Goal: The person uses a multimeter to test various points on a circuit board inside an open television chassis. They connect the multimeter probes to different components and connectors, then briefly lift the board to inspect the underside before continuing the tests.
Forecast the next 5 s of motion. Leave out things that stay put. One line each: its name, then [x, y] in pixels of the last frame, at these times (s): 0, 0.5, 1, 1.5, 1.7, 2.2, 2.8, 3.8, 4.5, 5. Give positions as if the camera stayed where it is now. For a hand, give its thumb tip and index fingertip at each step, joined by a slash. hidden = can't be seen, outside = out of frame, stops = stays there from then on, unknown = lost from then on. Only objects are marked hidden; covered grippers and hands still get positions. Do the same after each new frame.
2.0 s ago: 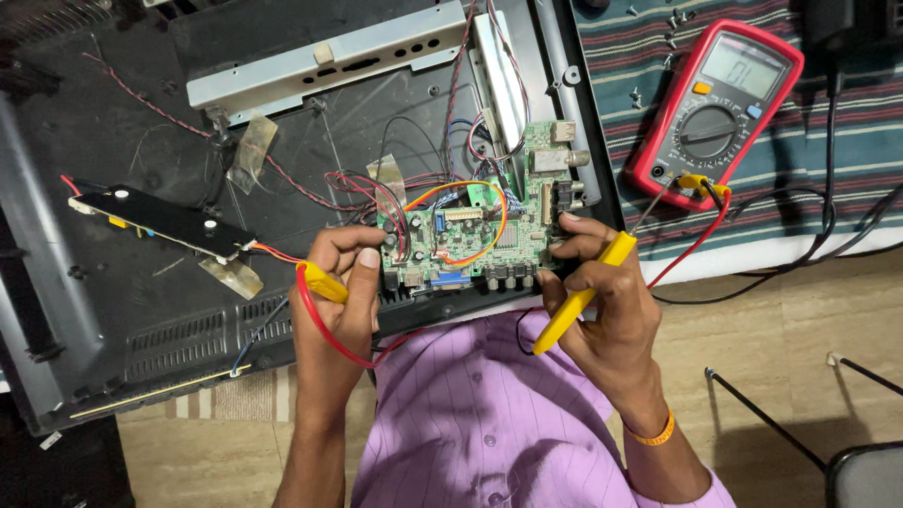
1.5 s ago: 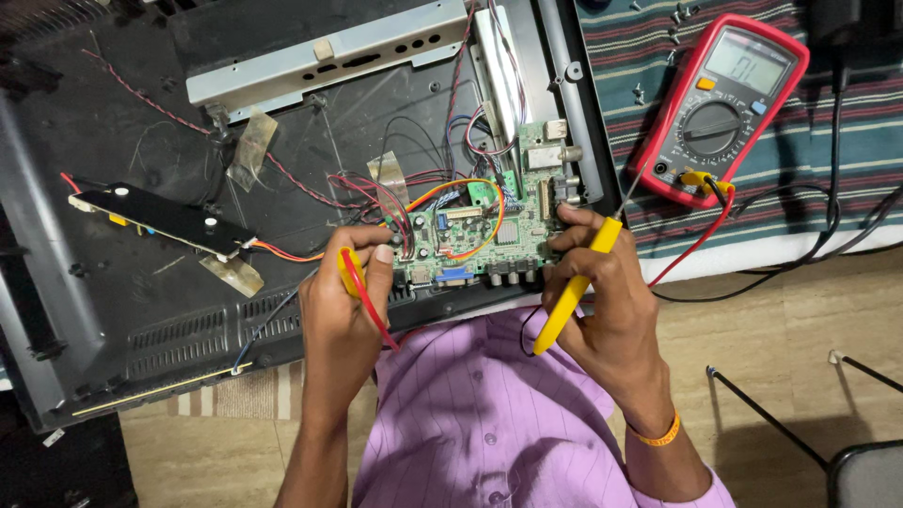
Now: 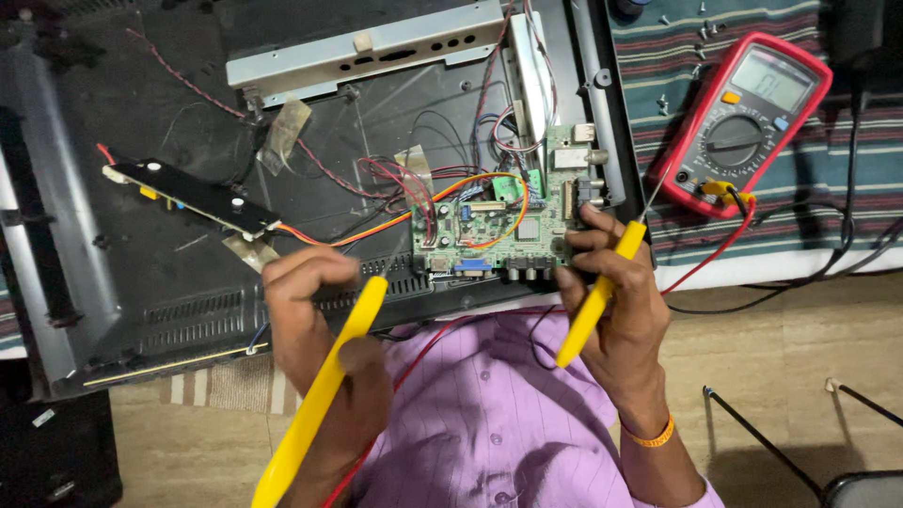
yellow probe with red lead: [322, 391] [344, 324] [339, 319] [352, 318] [360, 313] [387, 334] [377, 315] [382, 315] [378, 322] [367, 310]
yellow probe with black lead: [601, 294] [701, 324] [792, 163] [749, 145] [765, 144] [682, 313] [671, 319] [675, 322] [644, 314] [666, 316]
left hand: [357, 337]/[344, 270] [401, 265]/[388, 245] [391, 266]/[384, 246] [406, 261]/[398, 243] [413, 262]/[401, 242] [464, 309]/[443, 289] [441, 278]/[428, 263] [447, 276]/[432, 265] [448, 274]/[430, 260] [437, 271]/[426, 259]
right hand: [560, 269]/[587, 256] [681, 298]/[704, 247] [768, 145]/[768, 114] [721, 125]/[734, 111] [727, 110]/[750, 100] [628, 251]/[651, 219] [614, 267]/[625, 230] [592, 244]/[614, 240] [575, 228]/[593, 229] [593, 233]/[608, 234]

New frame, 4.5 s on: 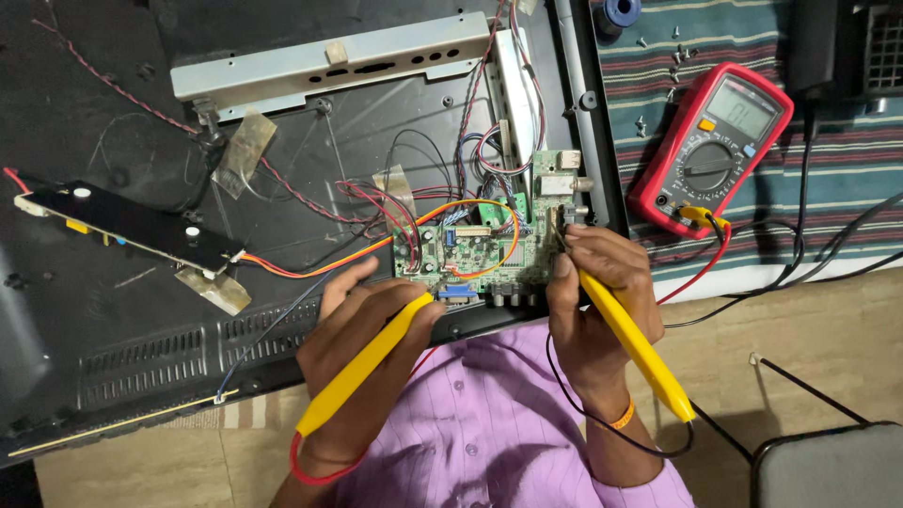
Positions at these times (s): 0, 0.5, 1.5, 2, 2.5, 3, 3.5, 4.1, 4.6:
yellow probe with red lead: [365, 363] [351, 348] [348, 345] [348, 345] [346, 344] [393, 372] [422, 314] [420, 316] [389, 323]
yellow probe with black lead: [634, 340] [654, 341] [620, 347] [621, 345] [622, 261] [633, 257] [615, 262] [638, 271] [665, 241]
left hand: [438, 305]/[419, 292] [425, 302]/[413, 289] [422, 298]/[410, 285] [422, 299]/[409, 286] [422, 298]/[412, 284] [455, 316]/[436, 302] [472, 289]/[445, 288] [470, 288]/[443, 292] [438, 289]/[450, 267]
right hand: [563, 253]/[582, 255] [580, 257]/[596, 259] [559, 255]/[577, 264] [556, 252]/[574, 259] [552, 233]/[568, 231] [552, 232]/[571, 230] [548, 233]/[564, 229] [553, 233]/[571, 228] [632, 230]/[609, 227]

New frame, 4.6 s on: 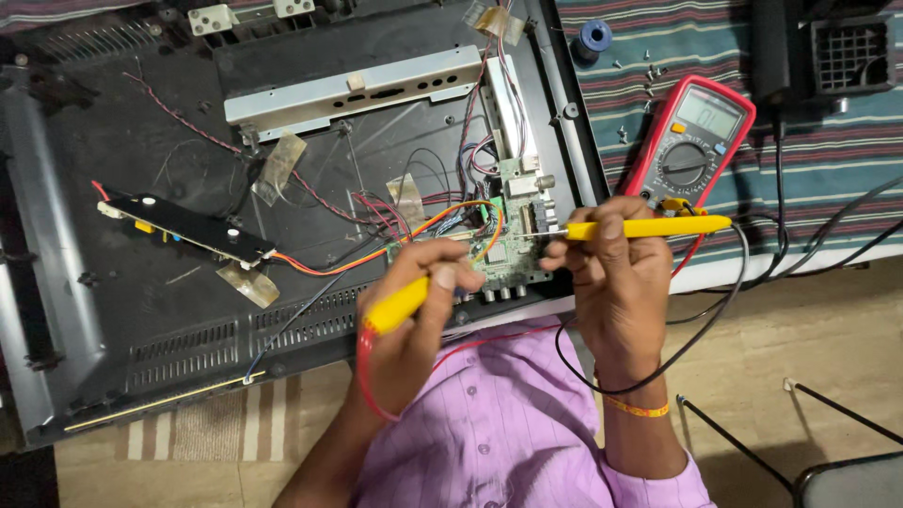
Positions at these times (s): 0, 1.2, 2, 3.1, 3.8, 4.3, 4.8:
yellow probe with red lead: [401, 302] [473, 342] [498, 385] [525, 404] [395, 323] [417, 301] [433, 306]
yellow probe with black lead: [646, 227] [633, 275] [642, 296] [646, 290] [667, 317] [545, 395] [555, 393]
left hand: [443, 271]/[453, 253] [520, 303]/[516, 288] [533, 339]/[525, 324] [529, 329]/[536, 312] [427, 268]/[455, 280] [468, 270]/[475, 301] [503, 300]/[491, 317]
right hand: [615, 219]/[597, 220] [565, 297]/[562, 277] [558, 318]/[581, 295] [557, 318]/[571, 292] [587, 276]/[593, 259] [517, 310]/[525, 299] [529, 308]/[539, 304]

